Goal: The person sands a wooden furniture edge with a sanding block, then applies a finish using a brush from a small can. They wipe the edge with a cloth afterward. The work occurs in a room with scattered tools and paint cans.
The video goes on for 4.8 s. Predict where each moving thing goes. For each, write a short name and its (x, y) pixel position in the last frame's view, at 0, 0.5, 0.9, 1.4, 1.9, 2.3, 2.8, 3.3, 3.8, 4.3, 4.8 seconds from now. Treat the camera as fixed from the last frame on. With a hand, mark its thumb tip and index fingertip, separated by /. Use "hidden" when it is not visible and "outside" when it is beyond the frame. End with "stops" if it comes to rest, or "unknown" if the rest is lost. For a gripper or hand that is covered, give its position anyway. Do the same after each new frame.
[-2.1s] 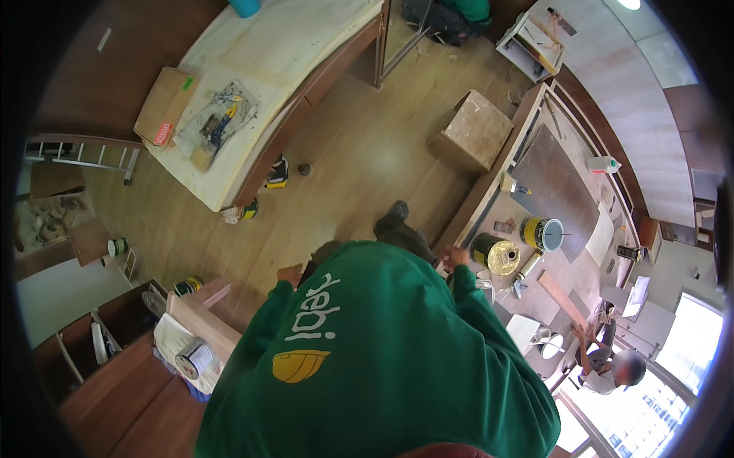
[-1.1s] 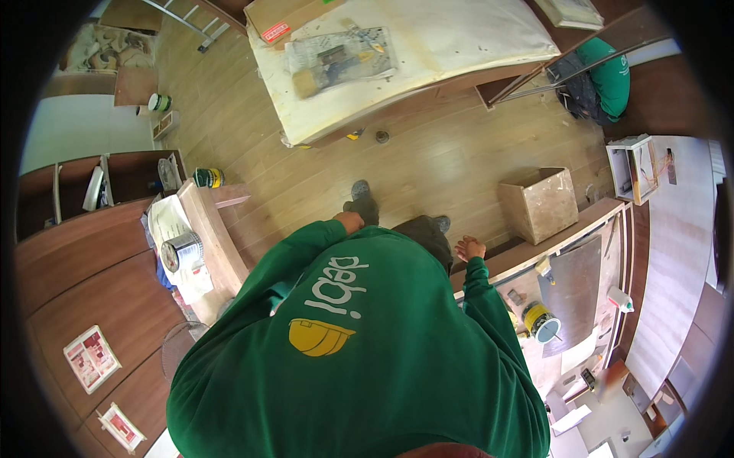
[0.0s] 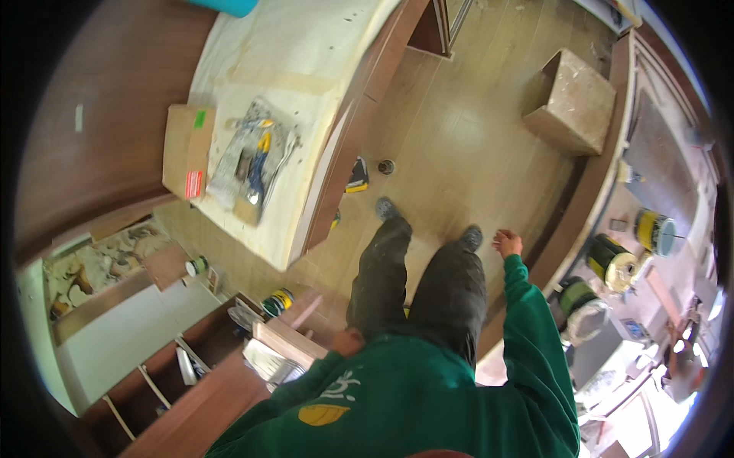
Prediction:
left hand: (363, 341)/(358, 337) (366, 244)/(332, 244) (369, 238)/(341, 247) (376, 255)/(354, 272) (386, 274)/(364, 282) (310, 258)/(308, 263) (301, 243)/(297, 253) (293, 274)/(293, 281) (300, 274)/(300, 282) (296, 278)/(293, 283) (293, 271)/(294, 275)
right hand: (497, 232)/(496, 230) (503, 170)/(511, 164) unknown

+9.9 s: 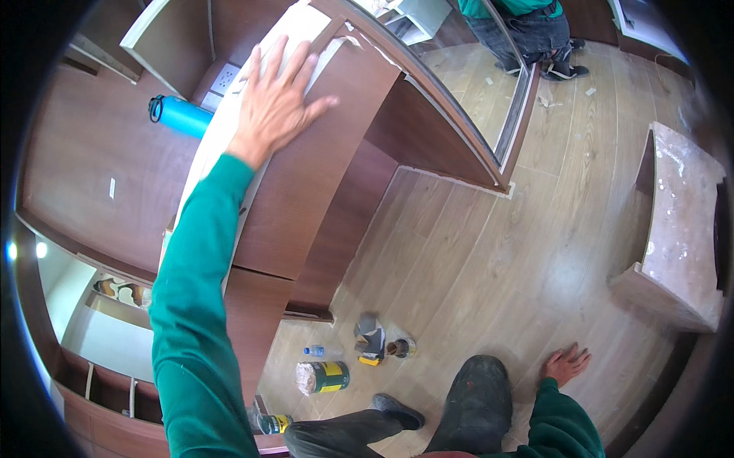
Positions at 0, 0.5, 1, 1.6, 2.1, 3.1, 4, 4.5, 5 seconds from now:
left hand: (336, 99)/(311, 54) (288, 421)/(264, 399) outside/(336, 454) (374, 446)/(349, 448) (371, 433)/(353, 434) (252, 396)/(255, 396) (246, 393)/(227, 393) (362, 402)/(353, 396) (372, 412)/(363, 405)
right hand: (565, 351)/(580, 343) (564, 344)/(580, 336) (538, 342)/(554, 328) (499, 371)/(509, 359) (497, 359)/(508, 352) (482, 366)/(495, 356) (493, 364)/(502, 355) (489, 365)/(497, 359) (394, 353)/(397, 345)

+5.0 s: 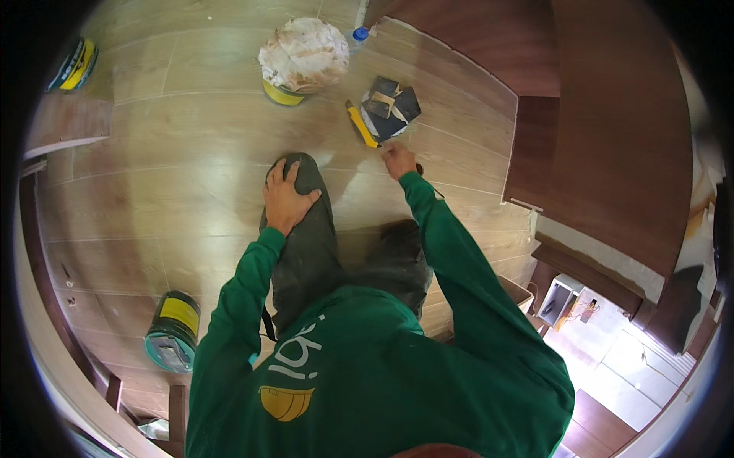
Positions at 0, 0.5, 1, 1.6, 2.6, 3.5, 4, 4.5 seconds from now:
dark grey sandpaper pad: (385, 88) (385, 88) (381, 89) (408, 143) (461, 283) (543, 355) (589, 339) (595, 360)
left hand: (316, 193)/(295, 163) (307, 194)/(290, 166) (299, 194)/(284, 167) (307, 185)/(288, 159) (429, 252)/(423, 238) (512, 268)/(517, 254) (430, 227)/(425, 221) (401, 221)/(395, 216)
right hand: (382, 152)/(387, 147) (399, 107)/(410, 102) (391, 95)/(394, 81) (419, 155)/(422, 149) (444, 241)/(436, 232) (525, 269)/(519, 255) (578, 243)/(557, 252) (587, 259)/(570, 250)

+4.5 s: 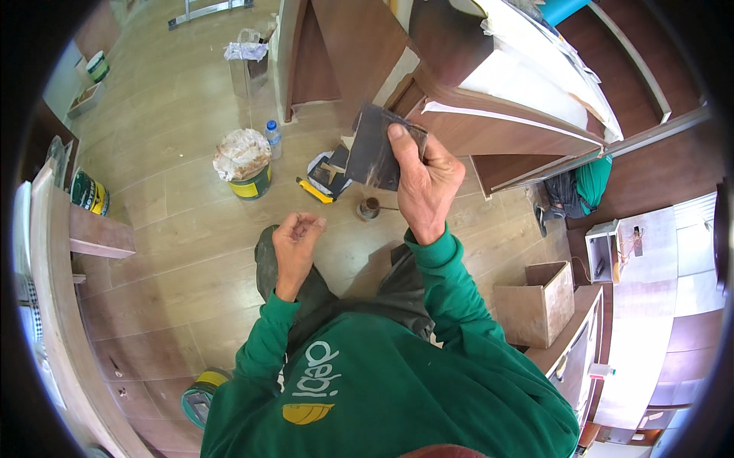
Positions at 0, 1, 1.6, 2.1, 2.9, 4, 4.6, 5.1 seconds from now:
dark grey sandpaper pad: (384, 149) (364, 196) (404, 193) (383, 166) (385, 238) (389, 166) (390, 162) (391, 260)
left hand: (319, 221)/(317, 221) (296, 232)/(293, 229) (370, 199)/(367, 161) (320, 241)/(310, 220) (324, 219)/(312, 193) (337, 236)/(327, 214) (325, 242)/(316, 223) (349, 172)/(363, 172)
right hand: (398, 123)/(395, 134) (364, 182)/(379, 196) (405, 174)/(411, 181) (378, 151)/(402, 163) (383, 225)/(398, 232) (376, 147)/(382, 149) (379, 149)/(389, 150) (388, 243)/(393, 251)

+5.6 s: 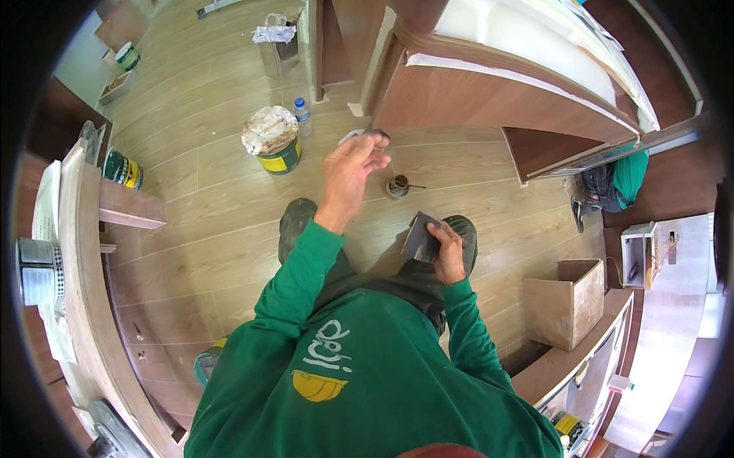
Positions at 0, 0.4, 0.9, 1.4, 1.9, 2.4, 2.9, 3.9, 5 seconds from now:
dark grey sandpaper pad: (423, 238) (373, 210) (325, 146) (375, 127) (375, 99) (366, 120) (339, 200) (324, 87) (434, 238)
left hand: (365, 142)/(375, 142) (366, 189)/(379, 192) (340, 142)/(340, 124) (383, 139)/(375, 97) (383, 107)/(381, 66) (371, 120)/(374, 80) (348, 198)/(342, 178) (377, 84)/(340, 70) (338, 169)/(333, 176)
right hand: (430, 224)/(426, 221) (382, 200)/(383, 193) (392, 172)/(382, 155) (428, 218)/(422, 212) (434, 233)/(429, 228) (433, 234)/(427, 230) (428, 235)/(424, 231) (431, 242)/(426, 238) (470, 249)/(473, 244)

